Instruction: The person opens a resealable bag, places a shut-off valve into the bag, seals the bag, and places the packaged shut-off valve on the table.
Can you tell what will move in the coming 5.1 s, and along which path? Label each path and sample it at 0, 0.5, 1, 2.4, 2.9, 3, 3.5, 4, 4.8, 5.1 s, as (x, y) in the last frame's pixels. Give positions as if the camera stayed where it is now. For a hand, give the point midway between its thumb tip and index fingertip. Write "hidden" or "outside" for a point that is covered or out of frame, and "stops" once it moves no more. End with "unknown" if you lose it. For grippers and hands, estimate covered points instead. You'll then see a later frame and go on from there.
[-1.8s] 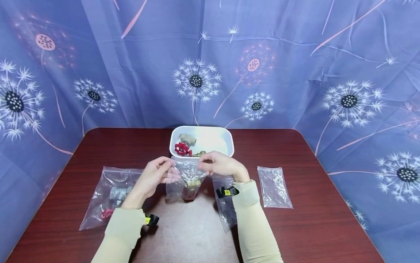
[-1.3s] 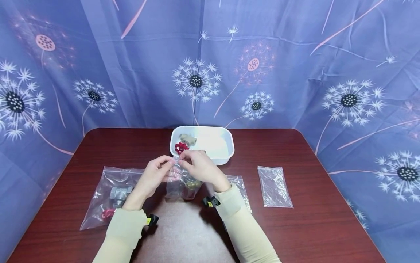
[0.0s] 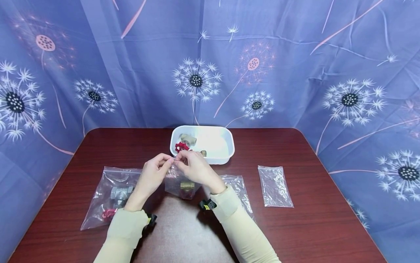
right hand: (177, 163) (177, 164) (178, 165) (180, 168) (183, 168) stops

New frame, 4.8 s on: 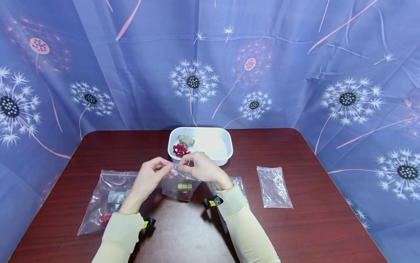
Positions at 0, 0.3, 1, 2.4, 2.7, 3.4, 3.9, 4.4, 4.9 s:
right hand: (182, 170) (183, 171) (187, 170) (182, 169) (186, 170) (192, 171) (194, 170) stops

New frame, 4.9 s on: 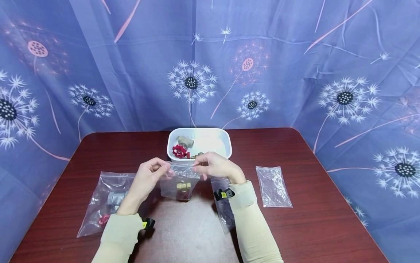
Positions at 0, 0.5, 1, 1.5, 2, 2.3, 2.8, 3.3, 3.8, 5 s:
clear zip bag containing a small brass valve: (180, 182) (180, 182) (180, 181) (180, 181) (179, 183) (179, 183) (179, 184) (180, 184) (178, 184) (161, 199)
left hand: (172, 166) (172, 166) (172, 166) (172, 166) (174, 168) (173, 167) (174, 168) (172, 168) (165, 169) (151, 180)
right hand: (196, 172) (198, 172) (197, 171) (189, 170) (178, 169) (177, 169) (182, 171) (195, 171) (195, 172) (180, 180)

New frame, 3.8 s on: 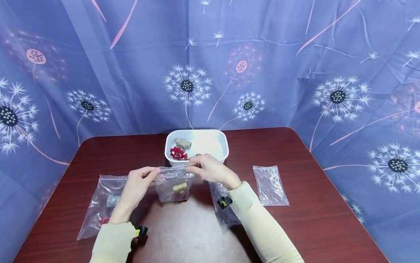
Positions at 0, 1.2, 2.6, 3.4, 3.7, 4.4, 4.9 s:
clear zip bag containing a small brass valve: (175, 184) (154, 199) (154, 205) (152, 198) stops
left hand: (162, 170) (149, 181) (147, 185) (153, 170) (185, 183) (216, 197) (218, 197)
right hand: (192, 172) (177, 180) (174, 181) (190, 167) (195, 158) (205, 157) (214, 160)

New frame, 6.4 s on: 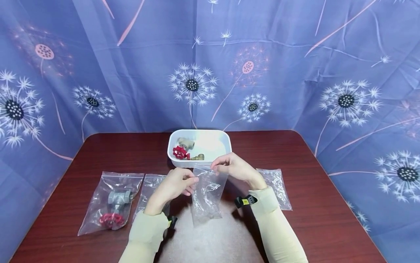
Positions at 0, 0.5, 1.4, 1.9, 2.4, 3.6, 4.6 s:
medium clear zip bag: (208, 194) (200, 192) (190, 196) (185, 195) (181, 192) (175, 189) (177, 190)
beige shut-off valve with red handwheel: (183, 148) (183, 148) (183, 148) (183, 148) (183, 148) (182, 148) (181, 136)
left hand: (200, 183) (197, 178) (195, 179) (188, 179) (182, 177) (175, 175) (177, 173)
right hand: (215, 169) (208, 177) (201, 179) (204, 159) (191, 140) (184, 146) (183, 132)

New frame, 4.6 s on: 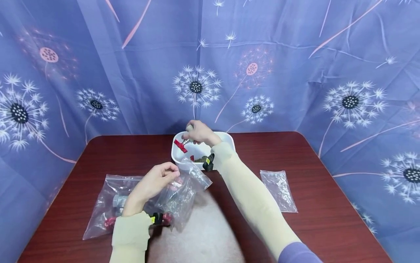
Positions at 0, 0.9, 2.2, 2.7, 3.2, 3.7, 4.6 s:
medium clear zip bag: (184, 193) (183, 189) (193, 184) (195, 182) (194, 181) (196, 189) (195, 185)
beige shut-off valve with red handwheel: (186, 138) (206, 141) (211, 153) (210, 158) (209, 159) (202, 171) (200, 176)
left hand: (182, 175) (181, 170) (189, 165) (195, 167) (197, 166) (199, 170) (195, 162)
right hand: (187, 134) (206, 135) (208, 147) (207, 151) (205, 152) (204, 149) (204, 160)

